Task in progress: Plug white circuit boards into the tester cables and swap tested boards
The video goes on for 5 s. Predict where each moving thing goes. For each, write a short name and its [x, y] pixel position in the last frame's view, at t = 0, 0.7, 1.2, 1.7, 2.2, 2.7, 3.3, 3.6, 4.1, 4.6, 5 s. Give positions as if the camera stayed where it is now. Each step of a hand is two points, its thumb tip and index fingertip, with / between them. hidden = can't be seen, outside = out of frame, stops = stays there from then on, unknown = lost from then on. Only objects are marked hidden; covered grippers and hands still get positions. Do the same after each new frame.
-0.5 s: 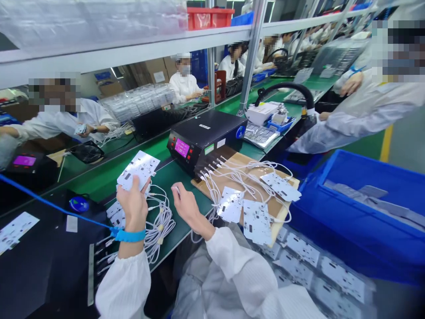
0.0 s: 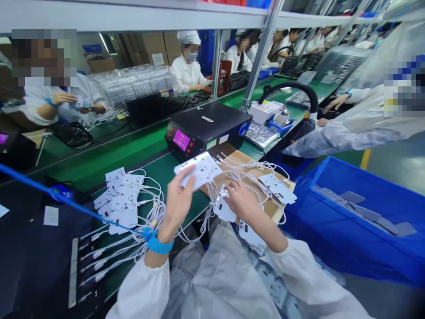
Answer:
white circuit board: [198, 170] [223, 180] [222, 183] [229, 176] [221, 174] [214, 180] [225, 188] [228, 192] [229, 197] [229, 194] [221, 183]
white circuit board: [224, 206] [231, 189] [229, 191] [234, 178] [227, 177] [221, 182] hidden hidden hidden hidden hidden
white circuit board: [252, 234] [252, 234] [252, 234] [252, 234] [252, 234] [252, 234] [251, 216] [243, 212] [240, 210] [240, 204] [237, 191]
left hand: [197, 174]/[194, 166] [232, 189]/[225, 176] [228, 187]/[229, 182] [226, 177]/[228, 174] [219, 175]/[221, 172] [212, 179]/[214, 177] [226, 186]/[226, 184] [236, 197]/[231, 192] [232, 201]/[226, 191] [228, 194]/[222, 188] [224, 184]/[215, 179]
right hand: [225, 197]/[225, 195] [231, 178]/[232, 185] [232, 176]/[235, 185] [239, 187]/[246, 195] [236, 194]/[230, 188] [243, 219]/[237, 195] [246, 204]/[249, 207] [240, 194]/[242, 197] [248, 210]/[256, 212] [250, 212]/[247, 214] [261, 226]/[250, 199]

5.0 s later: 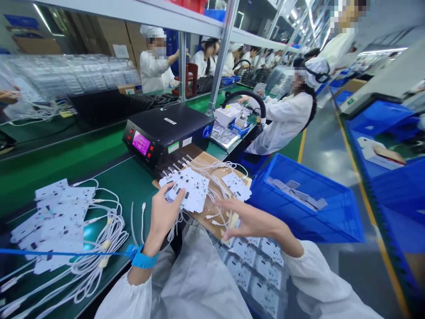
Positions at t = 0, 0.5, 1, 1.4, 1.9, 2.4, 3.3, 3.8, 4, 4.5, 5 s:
white circuit board: [184, 187] [197, 186] [196, 189] [202, 190] [196, 185] [201, 191] [251, 260] [245, 252] [245, 253] hidden hidden
white circuit board: [237, 186] [230, 182] [210, 198] [212, 196] [208, 191] [213, 197] hidden hidden hidden hidden hidden
left hand: [185, 188]/[179, 183] [197, 186]/[192, 183] [207, 194]/[196, 185] [206, 192]/[198, 184] [202, 189]/[187, 181] [204, 194]/[185, 184] [243, 273]/[239, 254] [242, 272]/[238, 257] [242, 269]/[237, 255] [243, 269]/[238, 255] [247, 272]/[240, 258]
right hand: [221, 224]/[212, 199] [224, 179]/[225, 181] [204, 187]/[207, 191] [218, 185]/[222, 191] [223, 195]/[219, 194] [240, 196]/[231, 184] [255, 256]/[257, 256] [250, 250]/[255, 249] [251, 253]/[258, 254] [283, 272]/[288, 276] [282, 277]/[285, 280]

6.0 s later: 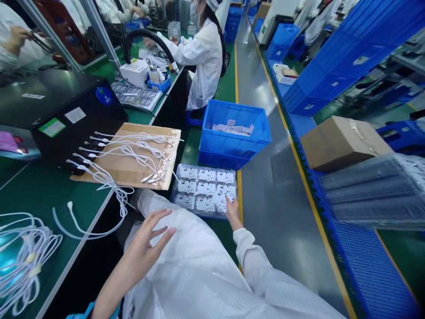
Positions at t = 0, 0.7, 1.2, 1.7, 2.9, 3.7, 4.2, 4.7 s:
left hand: [172, 226]/[173, 212] [162, 226]/[164, 211] [164, 220]/[167, 206] [159, 219]/[161, 207] [139, 220]/[141, 206] unknown
right hand: [230, 194]/[231, 194] [189, 199]/[193, 196] [189, 203]/[194, 197] [216, 205]/[219, 202] unknown

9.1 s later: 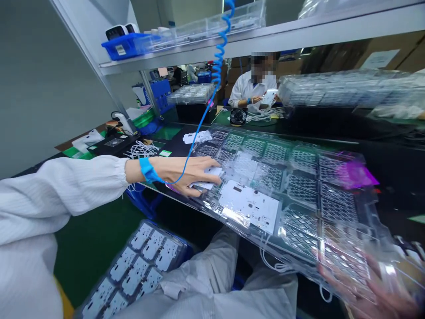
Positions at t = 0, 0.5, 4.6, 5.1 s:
white circuit board: [207, 177] [263, 185] [291, 166] [298, 167]
white circuit board: [249, 206] [259, 209] [291, 170] [298, 171]
left hand: [199, 189]/[216, 185] [249, 196]/[272, 189] [305, 172]/[298, 161] [308, 173]/[302, 161]

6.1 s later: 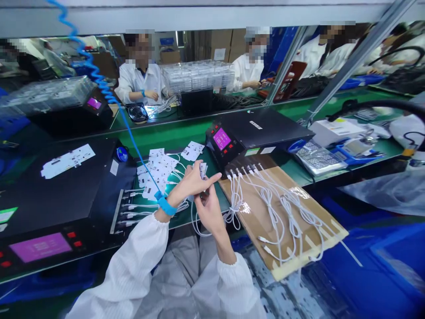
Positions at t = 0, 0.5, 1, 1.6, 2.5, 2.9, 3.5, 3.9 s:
white circuit board: [200, 175] [183, 178] [181, 184] [179, 192] [179, 195] [184, 195] [189, 198] [198, 204]
white tester cable: [198, 226] [198, 226] [198, 223] [208, 206] [206, 210] [209, 212] [208, 226] [208, 226]
translucent thin tube: [193, 217] [193, 217] [193, 217] hidden hidden hidden [222, 199] [213, 202]
left hand: [218, 174]/[202, 161] [189, 178]/[182, 172] unknown
right hand: [194, 192]/[203, 175] [209, 189]/[208, 188] [200, 198]/[201, 193] [206, 203]/[206, 202] [206, 209]/[203, 208] [206, 209]/[205, 207] [222, 205]/[219, 199] [210, 201]/[205, 195]

